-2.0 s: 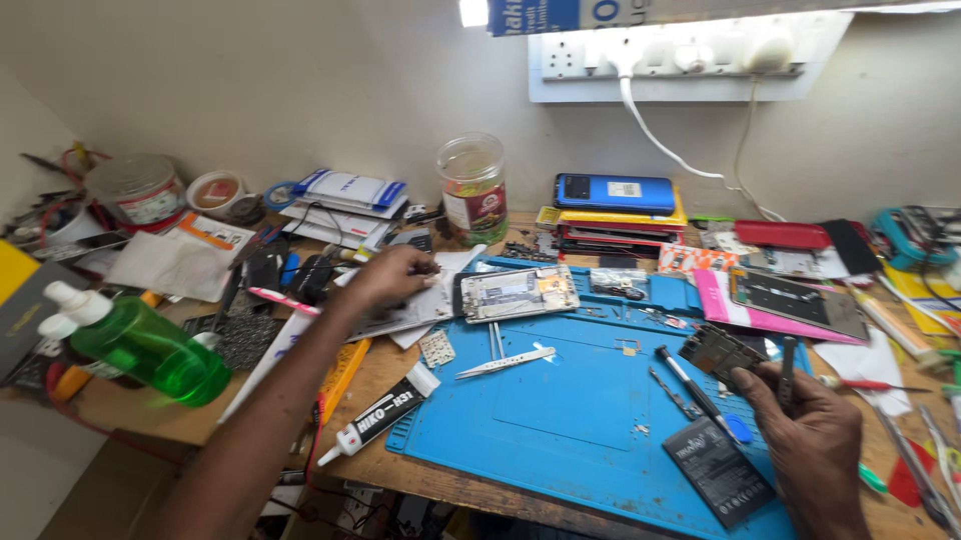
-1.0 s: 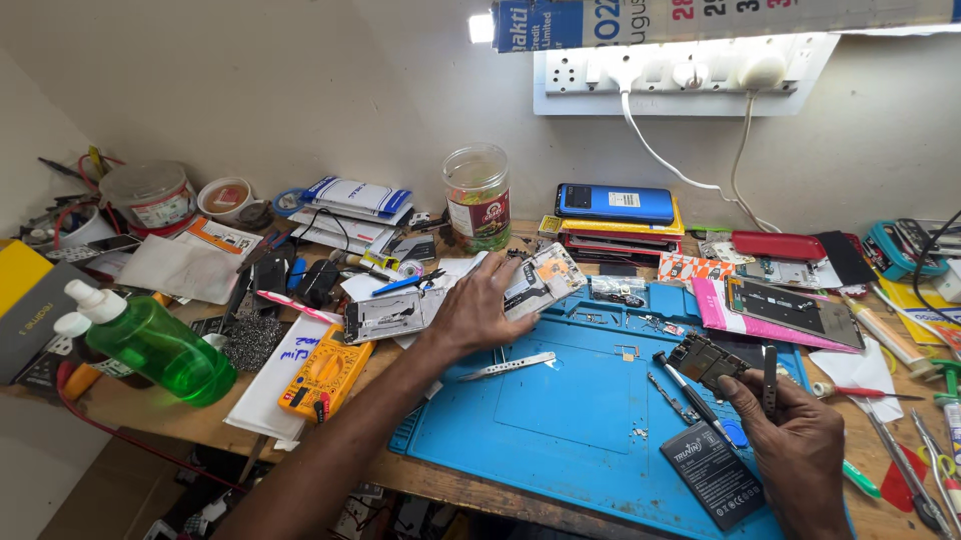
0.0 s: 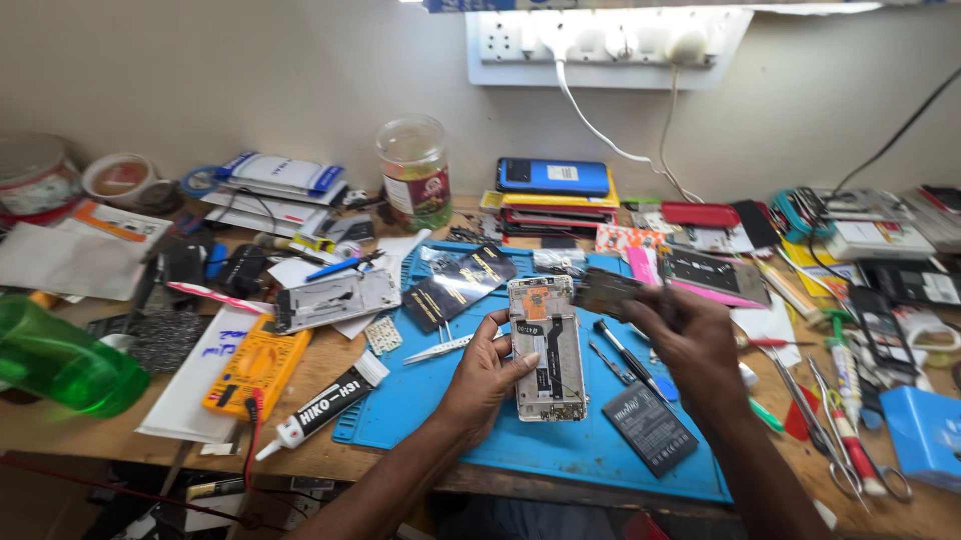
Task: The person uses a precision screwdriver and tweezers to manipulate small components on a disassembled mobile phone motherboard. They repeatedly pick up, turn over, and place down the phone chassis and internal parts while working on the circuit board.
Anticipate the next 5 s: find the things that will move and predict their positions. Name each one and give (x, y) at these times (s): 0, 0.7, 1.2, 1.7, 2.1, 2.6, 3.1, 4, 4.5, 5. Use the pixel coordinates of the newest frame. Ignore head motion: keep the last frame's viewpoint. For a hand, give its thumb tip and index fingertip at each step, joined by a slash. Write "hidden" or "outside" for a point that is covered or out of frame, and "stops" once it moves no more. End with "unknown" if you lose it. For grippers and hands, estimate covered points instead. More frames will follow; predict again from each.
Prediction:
white phone chassis: (547, 348) (558, 362) (557, 361) (561, 359) (561, 360) (559, 358) (559, 360) (559, 364) stops
phone motherboard: (611, 294) (563, 310) (563, 309) (566, 310) (565, 312) (564, 310) (564, 314) (564, 317) (566, 316) (574, 322)
dark metal tweezers: (665, 293) (610, 293) (613, 296) (618, 302) (617, 306) (609, 304) (612, 299) (606, 302) (604, 298) (612, 287)
left hand: (537, 355)/(526, 312) (549, 371)/(537, 321) (550, 370)/(540, 321) (552, 370)/(540, 318) (552, 370)/(540, 319) (545, 341)/(541, 311) (544, 296)/(555, 286) (549, 303)/(560, 289) (552, 309)/(560, 291) (559, 314)/(566, 294)
right hand: (634, 312)/(633, 301) (588, 309)/(584, 307) (589, 314)/(586, 316) (593, 316)/(586, 318) (585, 325)/(592, 308) (586, 321)/(594, 285) (588, 319)/(587, 293) (584, 322)/(578, 306) (586, 317)/(580, 317) (594, 300)/(588, 315)

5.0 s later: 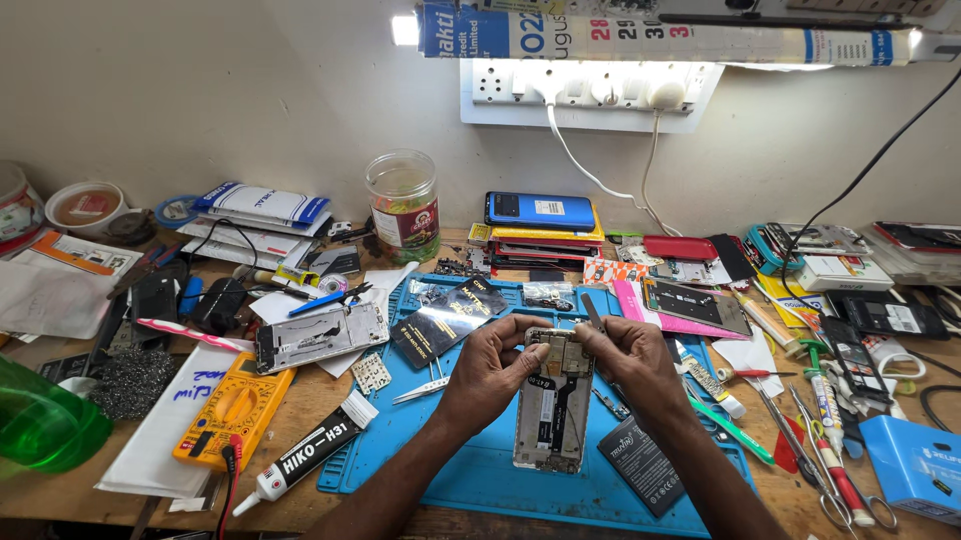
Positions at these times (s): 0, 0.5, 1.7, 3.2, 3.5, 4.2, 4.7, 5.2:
white phone chassis: (554, 401) (551, 406) (456, 403) (498, 426) stops
phone motherboard: (560, 355) (553, 352) (500, 368) (548, 421) stops
dark metal tweezers: (596, 321) (587, 334) (660, 385) (695, 407) (684, 398) (686, 409) (689, 420) (689, 420)
black precision screwdriver: hidden hidden (622, 395) (622, 395) (622, 395) (627, 376) stops
left hand: (546, 349)/(553, 328) (541, 342)/(546, 327) (499, 369)/(499, 345) (530, 475)/(536, 433) (530, 481)/(534, 437) (539, 488)/(541, 437) stops
right hand: (579, 334)/(573, 348) (564, 351)/(565, 358) (664, 378)/(649, 366) (704, 444)/(696, 409) (692, 430)/(683, 394) (632, 392)/(630, 364) (629, 386)/(668, 328) (628, 385)/(663, 327)

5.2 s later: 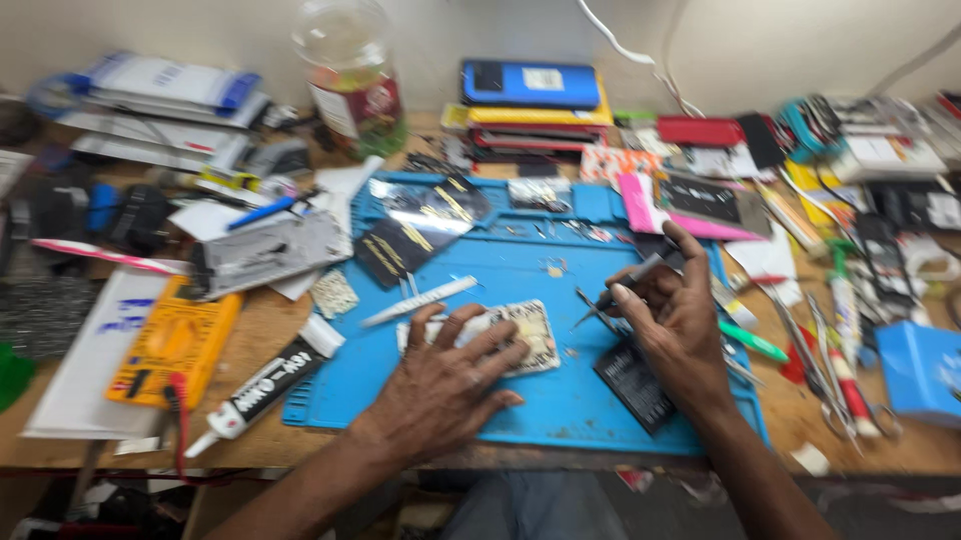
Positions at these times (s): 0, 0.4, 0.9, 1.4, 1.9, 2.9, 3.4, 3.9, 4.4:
black precision screwdriver: (626, 285) (585, 256) (586, 260) (582, 263) (539, 269) (539, 265) (537, 272) (643, 263) (633, 319)
left hand: (519, 403)/(523, 353) (520, 402)/(524, 350) (522, 406)/(526, 352) (521, 407)/(525, 353) (522, 407)/(524, 353) (514, 398)/(523, 347) (500, 392)/(519, 356) stops
right hand: (619, 291)/(664, 225) (581, 266)/(620, 204) (582, 275)/(621, 212) (572, 280)/(607, 214) (531, 286)/(534, 225) (522, 279)/(520, 215) (516, 281)/(508, 218) (608, 278)/(675, 200) (613, 327)/(659, 269)

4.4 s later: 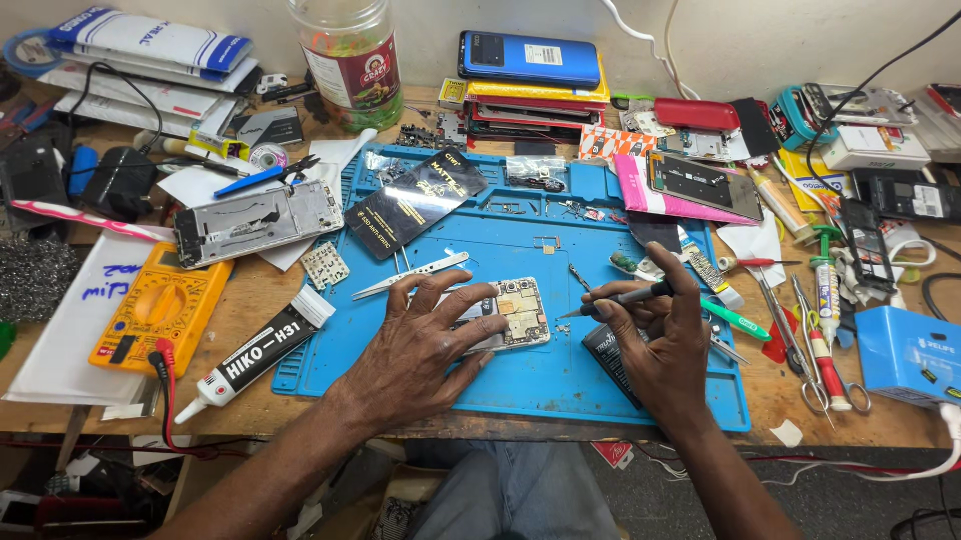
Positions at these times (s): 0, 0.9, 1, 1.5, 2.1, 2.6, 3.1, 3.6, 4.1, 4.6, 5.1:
white phone chassis: (480, 318) (478, 318) (478, 318) (478, 317) (479, 318) (480, 317) (479, 319) (473, 313) (475, 317) (478, 312) (509, 272)
phone motherboard: (521, 312) (521, 312) (521, 312) (521, 312) (521, 312) (521, 312) (521, 312) (521, 312) (521, 312) (521, 312) (548, 248)
black precision screwdriver: (625, 297) (584, 307) (584, 307) (584, 305) (585, 310) (530, 308) (533, 309) (512, 303) (536, 300) (647, 254) (650, 306)
left hand: (488, 362)/(501, 327) (472, 362)/(507, 336) (473, 363)/(506, 335) (470, 361)/(505, 333) (472, 363)/(507, 334) (474, 361)/(512, 327) (469, 358)/(515, 329) (471, 355)/(514, 319) (471, 359)/(514, 322) (471, 355)/(469, 269) (500, 324)/(458, 240)
right hand: (605, 306)/(652, 248) (571, 312)/(606, 255) (571, 312)/(605, 255) (571, 312)/(604, 257) (566, 318)/(600, 261) (518, 333)/(509, 271) (513, 327)/(513, 267) (513, 330)/(501, 270) (513, 319)/(513, 260) (625, 267)/(686, 183) (554, 316)/(564, 270)

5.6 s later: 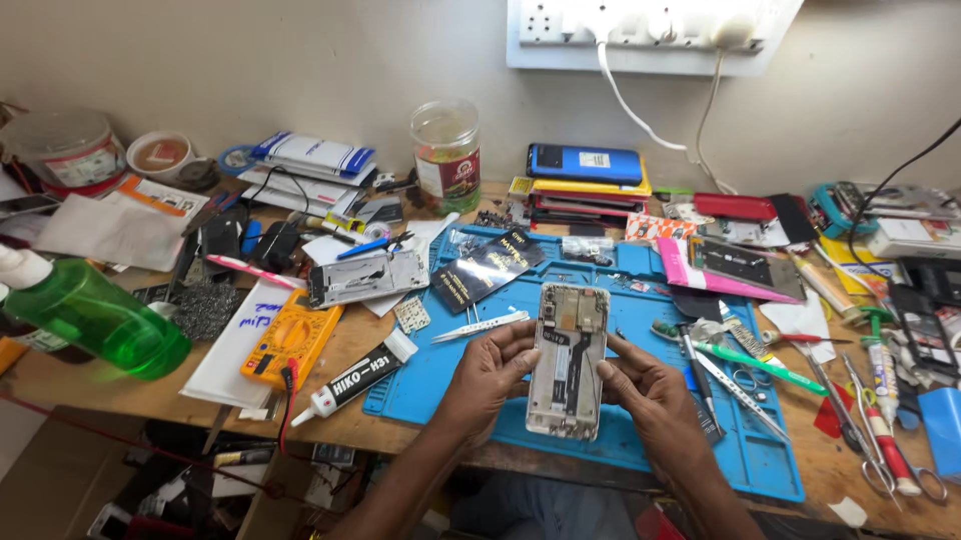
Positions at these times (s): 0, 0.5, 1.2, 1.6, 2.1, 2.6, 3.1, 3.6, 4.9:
white phone chassis: (568, 361) (554, 356) (548, 354) (576, 285) (586, 290) (598, 312) (579, 331) (577, 335) (583, 341)
phone motherboard: (575, 310) (550, 303) (538, 303) (574, 235) (590, 239) (605, 261) (579, 279) (577, 282) (589, 292)
left hand: (537, 351)/(547, 326) (525, 355)/(529, 326) (519, 356)/(518, 327) (551, 287)/(551, 258) (566, 283)/(569, 258) (581, 299)/(587, 279) (581, 296)/(584, 283) (579, 297)/(579, 286) (589, 303)/(593, 295)
right hand: (598, 370)/(595, 334) (593, 383)/(596, 354) (596, 394)/(590, 379) (617, 321)/(608, 315) (623, 298)/(619, 299) (639, 286)/(634, 274) (620, 307)/(613, 293) (616, 313)/(612, 297) (612, 311)/(610, 293)

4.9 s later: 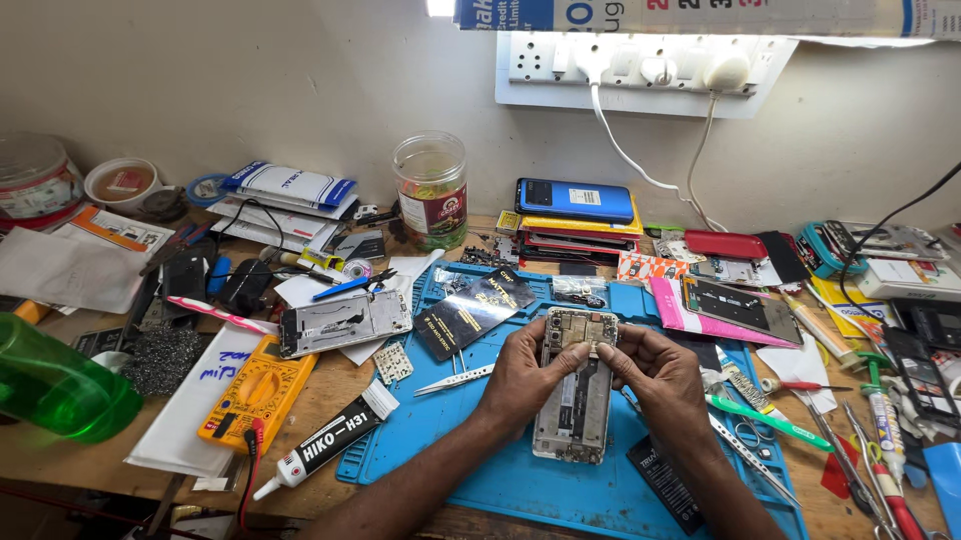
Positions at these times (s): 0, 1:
white phone chassis: (575, 386) (555, 338)
phone motherboard: (581, 334) (533, 289)
left hand: (582, 347)/(586, 337) (526, 304)/(535, 294)
right hand: (605, 352)/(602, 333) (680, 378)/(683, 358)

